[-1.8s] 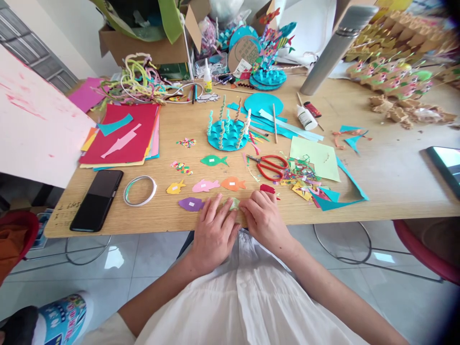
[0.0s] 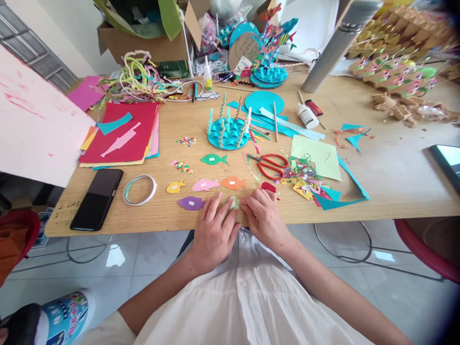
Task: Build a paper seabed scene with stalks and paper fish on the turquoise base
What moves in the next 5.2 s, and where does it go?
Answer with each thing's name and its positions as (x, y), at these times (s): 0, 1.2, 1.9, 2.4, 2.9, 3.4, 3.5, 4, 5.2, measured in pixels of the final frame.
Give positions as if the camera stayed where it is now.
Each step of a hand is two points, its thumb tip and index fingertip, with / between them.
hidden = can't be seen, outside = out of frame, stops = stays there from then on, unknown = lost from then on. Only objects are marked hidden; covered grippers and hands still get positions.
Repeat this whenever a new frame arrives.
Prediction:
right hand: (246, 205)/(240, 209) (246, 207)/(240, 210) (246, 206)/(239, 209) (245, 206)/(239, 208) (245, 205)/(240, 206) (247, 203)/(241, 203) (247, 202)/(241, 203) (250, 205)/(238, 200) (236, 207)/(237, 208)

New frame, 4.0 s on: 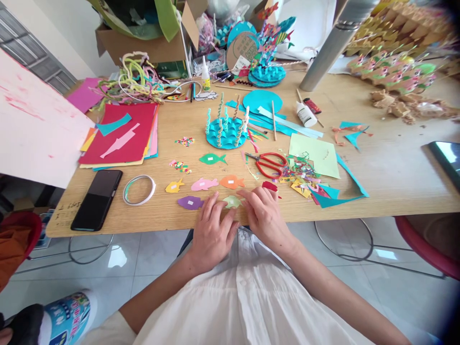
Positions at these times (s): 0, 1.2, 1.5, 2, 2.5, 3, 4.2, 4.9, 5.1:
small white tape backing piece: (233, 202) hidden hidden (240, 205) hidden hidden (322, 172) hidden hidden
left hand: (235, 223)/(237, 211) (235, 223)/(236, 213) (235, 223)/(236, 214) (231, 225)/(234, 211) (228, 223)/(233, 216) (245, 200)/(254, 201) (245, 204)/(256, 206) (249, 212)/(258, 209) (254, 216)/(260, 212)
right hand: (248, 204)/(237, 199) (234, 206)/(235, 207) (235, 202)/(236, 205) (242, 210)/(241, 212) (265, 237)/(263, 239) (272, 244)/(269, 245) (326, 171)/(322, 178) (306, 201)/(295, 199) (307, 201)/(291, 193)

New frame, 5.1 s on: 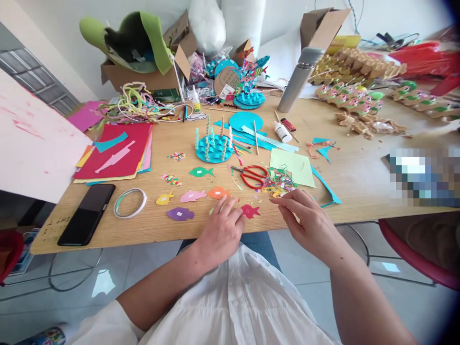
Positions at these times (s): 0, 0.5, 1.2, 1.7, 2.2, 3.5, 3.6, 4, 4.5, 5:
left hand: (238, 224)/(244, 221) (211, 214)/(217, 204) (225, 203)/(220, 196) (223, 201)/(223, 192) stops
right hand: (282, 208)/(267, 201) (274, 205)/(273, 188) (236, 174)/(234, 180) (228, 184)/(226, 188) stops

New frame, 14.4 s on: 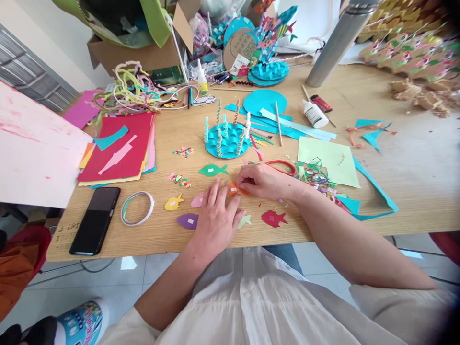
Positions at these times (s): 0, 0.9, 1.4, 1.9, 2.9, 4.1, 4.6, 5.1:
small white tape backing piece: (234, 190) (234, 190) (234, 190) (233, 190) (306, 167) hidden hidden hidden
left hand: (242, 210)/(240, 196) (242, 211)/(240, 197) (242, 211)/(241, 195) (243, 210)/(240, 195) (241, 208)/(241, 197) (204, 218)/(207, 206) (211, 217)/(211, 203) (213, 214)/(212, 200)
right hand: (243, 186)/(242, 190) (242, 184)/(241, 188) (241, 184)/(232, 190) (235, 188)/(237, 195) (312, 167)/(309, 172) (234, 177)/(231, 184) (215, 189)/(212, 195) (215, 188)/(211, 194)

